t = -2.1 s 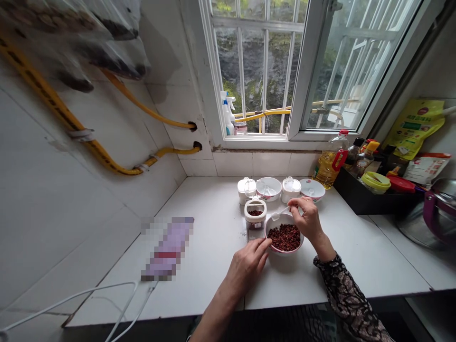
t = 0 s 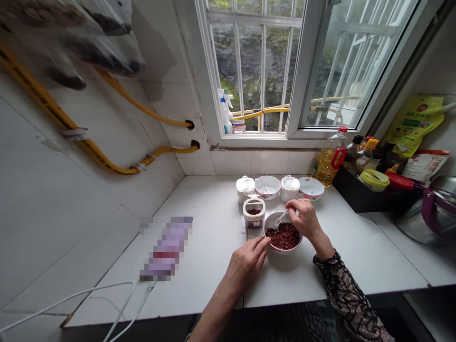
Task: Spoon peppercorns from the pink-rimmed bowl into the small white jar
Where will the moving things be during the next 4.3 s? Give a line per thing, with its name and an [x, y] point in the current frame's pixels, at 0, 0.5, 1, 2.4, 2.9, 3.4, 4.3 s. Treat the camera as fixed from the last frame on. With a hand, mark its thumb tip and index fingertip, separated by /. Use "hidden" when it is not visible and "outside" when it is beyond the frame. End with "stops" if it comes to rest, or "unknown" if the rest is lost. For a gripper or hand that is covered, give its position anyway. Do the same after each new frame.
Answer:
small white plastic spoon: [281, 218] [280, 220] [276, 213] [278, 222] [277, 223] [279, 219] [279, 208]

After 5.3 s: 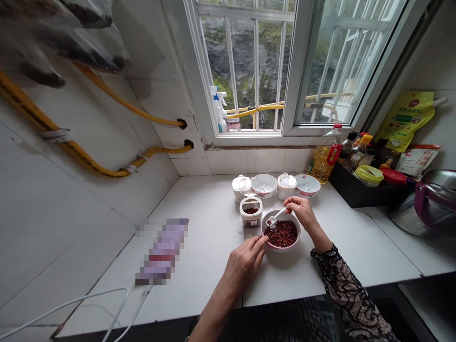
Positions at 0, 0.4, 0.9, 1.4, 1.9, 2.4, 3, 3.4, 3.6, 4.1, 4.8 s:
small white plastic spoon: [277, 217] [262, 199] [279, 214] [276, 218] [277, 217] [260, 205] [275, 222] [277, 218] [277, 219] [278, 217] [263, 200]
right hand: [287, 205]/[284, 206] [275, 196]/[270, 198] [287, 204]/[282, 208] [286, 207]/[281, 209] [288, 207]/[284, 207] [271, 203]/[264, 207] [281, 213]/[276, 216] [286, 207]/[282, 209] [287, 208]/[282, 210] [287, 207]/[282, 209] [274, 198]/[269, 200]

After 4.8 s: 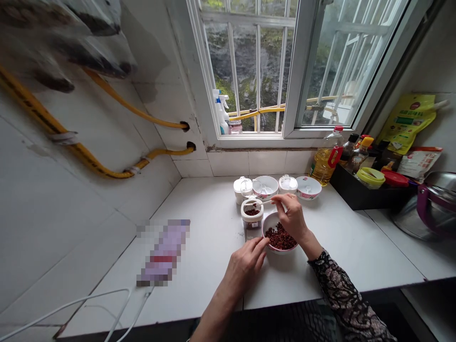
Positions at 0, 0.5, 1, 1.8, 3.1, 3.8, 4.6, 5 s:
small white plastic spoon: [264, 202] [281, 215] [278, 220] [262, 202] [278, 221] [275, 212] [279, 218] [275, 223]
right hand: [275, 200]/[270, 202] [290, 207]/[285, 210] [288, 209]/[284, 210] [273, 200]/[268, 202] [288, 209]/[284, 211] [287, 203]/[284, 204] [289, 208]/[284, 212] [285, 212]/[281, 214]

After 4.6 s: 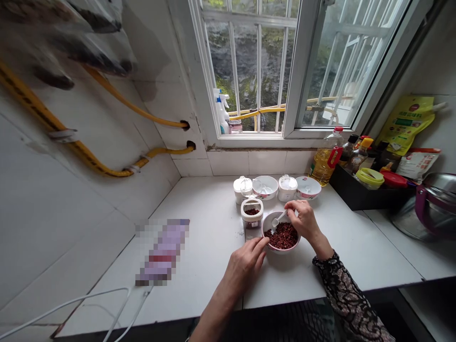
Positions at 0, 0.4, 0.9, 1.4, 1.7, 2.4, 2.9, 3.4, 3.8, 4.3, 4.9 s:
small white plastic spoon: [279, 218] [275, 223] [277, 220] [273, 226] [275, 222] [261, 205] [277, 220] [277, 223] [276, 223] [279, 223] [262, 200]
right hand: [289, 208]/[284, 212] [285, 212]/[281, 214] [286, 210]/[282, 213] [283, 215]/[278, 217] [286, 211]/[282, 213] [271, 203]/[265, 206] [284, 213]/[279, 217] [288, 211]/[284, 214] [288, 211]/[283, 214] [287, 210]/[285, 213] [276, 199]/[271, 198]

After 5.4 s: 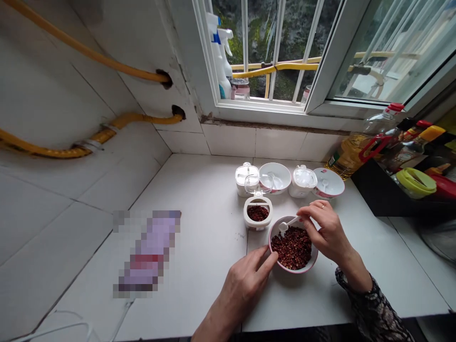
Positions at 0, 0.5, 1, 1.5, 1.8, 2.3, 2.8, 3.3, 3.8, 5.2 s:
small white plastic spoon: [289, 223] [286, 232] [288, 231] [276, 210] [288, 216] [286, 232] [289, 230] [275, 209] [290, 225] [278, 205]
right hand: [305, 216]/[297, 219] [300, 218]/[294, 222] [302, 216]/[298, 220] [298, 214]/[287, 212] [310, 217]/[300, 217] [299, 221]/[292, 226] [304, 217]/[299, 219] [296, 212]/[287, 211] [306, 217]/[298, 221] [299, 206]/[292, 205]

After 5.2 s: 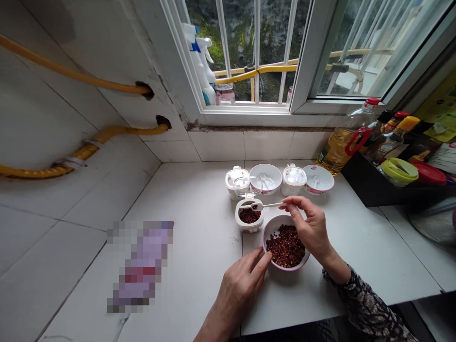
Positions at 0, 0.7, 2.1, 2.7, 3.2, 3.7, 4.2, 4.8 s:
small white plastic spoon: [267, 205] [279, 229] [259, 214] [279, 230] [281, 231] [269, 208] [277, 217] [279, 231]
right hand: [287, 204]/[281, 203] [291, 220]/[283, 224] [283, 219]/[268, 218] [291, 220]/[284, 225] [295, 215]/[290, 218] [288, 204]/[284, 204] [299, 211]/[290, 213] [293, 218]/[287, 223]

